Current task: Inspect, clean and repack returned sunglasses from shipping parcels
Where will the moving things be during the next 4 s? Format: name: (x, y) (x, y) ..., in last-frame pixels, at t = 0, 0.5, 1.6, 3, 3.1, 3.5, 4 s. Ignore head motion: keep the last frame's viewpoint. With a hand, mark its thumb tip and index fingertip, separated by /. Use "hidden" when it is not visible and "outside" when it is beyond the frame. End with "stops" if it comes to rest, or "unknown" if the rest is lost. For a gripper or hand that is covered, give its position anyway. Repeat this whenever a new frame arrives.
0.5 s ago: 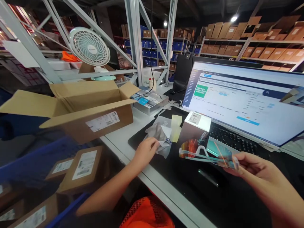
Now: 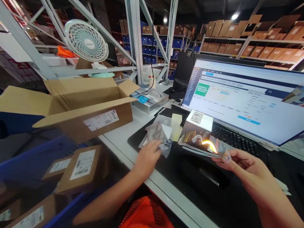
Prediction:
mirrored sport sunglasses: (202, 142) (202, 142) (190, 155) (167, 153) (166, 154) (160, 151) (160, 147)
frosted plastic bag: (158, 137) (163, 133) (158, 135) (158, 137) (158, 136) (159, 138) (156, 134)
left hand: (157, 150)/(161, 154) (157, 144)/(165, 141) (158, 148)/(163, 151) (158, 156)/(163, 143) (156, 155)/(160, 144) (152, 151)/(154, 145) (151, 149)/(153, 143)
right hand: (222, 159)/(219, 157) (219, 159)/(216, 158) (205, 172)/(205, 172) (181, 160)/(175, 158) (182, 160)/(175, 156) (170, 163)/(167, 156) (170, 152)/(166, 152)

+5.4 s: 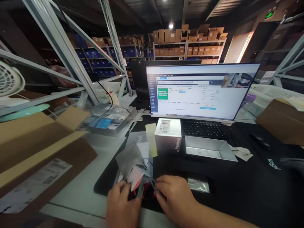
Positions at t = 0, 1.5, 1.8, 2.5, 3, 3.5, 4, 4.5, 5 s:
mirrored sport sunglasses: (143, 185) hidden (242, 144) (240, 134) (229, 137) (228, 131) (232, 129) (247, 135) (260, 192)
frosted plastic bag: (134, 165) (139, 155) (135, 163) (129, 164) stops
translucent labelled sunglasses box: (168, 137) (168, 137) (168, 137) (171, 136) (181, 148) (181, 148) (165, 133) (157, 130) (160, 131)
left hand: (135, 188)/(133, 185) (132, 167)/(133, 154) (144, 174)/(140, 156) (170, 145)/(156, 121) (175, 165)/(164, 131) (174, 164)/(164, 131) (165, 141)/(149, 123) (164, 137)/(140, 125) (171, 141)/(143, 126)

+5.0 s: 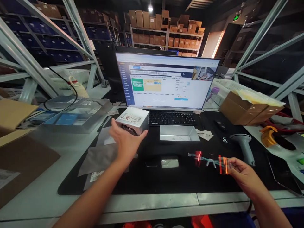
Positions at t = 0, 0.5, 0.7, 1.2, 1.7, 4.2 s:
mirrored sport sunglasses: (210, 161) (199, 164) stops
translucent labelled sunglasses box: (133, 122) (139, 124) (138, 127) (142, 129) (128, 129) (120, 133)
left hand: (145, 132)/(113, 119) (144, 134)/(122, 114) (142, 136)/(125, 114) (141, 140)/(130, 112) (126, 141)/(115, 111) (146, 119)/(146, 118)
right hand: (224, 166)/(224, 164) (211, 164)/(212, 166) (214, 166)/(211, 165) (220, 137)/(220, 135) unknown

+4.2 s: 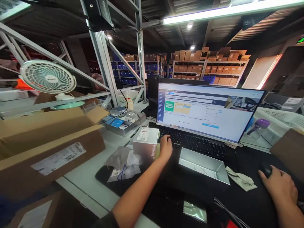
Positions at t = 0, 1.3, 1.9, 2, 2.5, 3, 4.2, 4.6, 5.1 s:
left hand: (170, 137)/(170, 136) (170, 139)/(167, 132) (167, 140)/(166, 135) (168, 140)/(168, 137) (169, 141)/(167, 137) (164, 143)/(166, 137) (166, 142)/(168, 138) (171, 142)/(171, 138) (166, 141)/(162, 136)
right hand: (260, 168)/(268, 166) (178, 144)/(178, 138) (178, 144)/(178, 138) (178, 144)/(178, 138) (179, 143)/(179, 139) (182, 141)/(182, 139) (181, 141)/(181, 138) (179, 143)/(180, 138) (189, 141)/(192, 138)

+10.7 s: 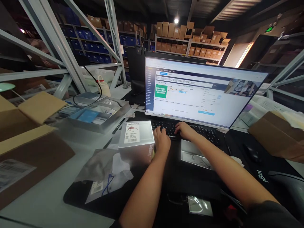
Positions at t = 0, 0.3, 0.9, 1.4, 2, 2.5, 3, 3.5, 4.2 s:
left hand: (164, 136)/(166, 130) (165, 136)/(166, 131) (165, 136)/(165, 129) (166, 134)/(166, 129) (164, 134)/(164, 128) (165, 135)/(166, 131) (164, 135)/(165, 130) (158, 135)/(161, 130) (155, 136)/(156, 131)
right hand: (175, 132)/(175, 132) (174, 133)/(173, 132) (173, 132)/(172, 129) (172, 132)/(173, 130) (172, 132)/(174, 129) (172, 131)/(173, 129) (183, 131)/(185, 131) (177, 133)/(179, 133) (175, 132)/(175, 130)

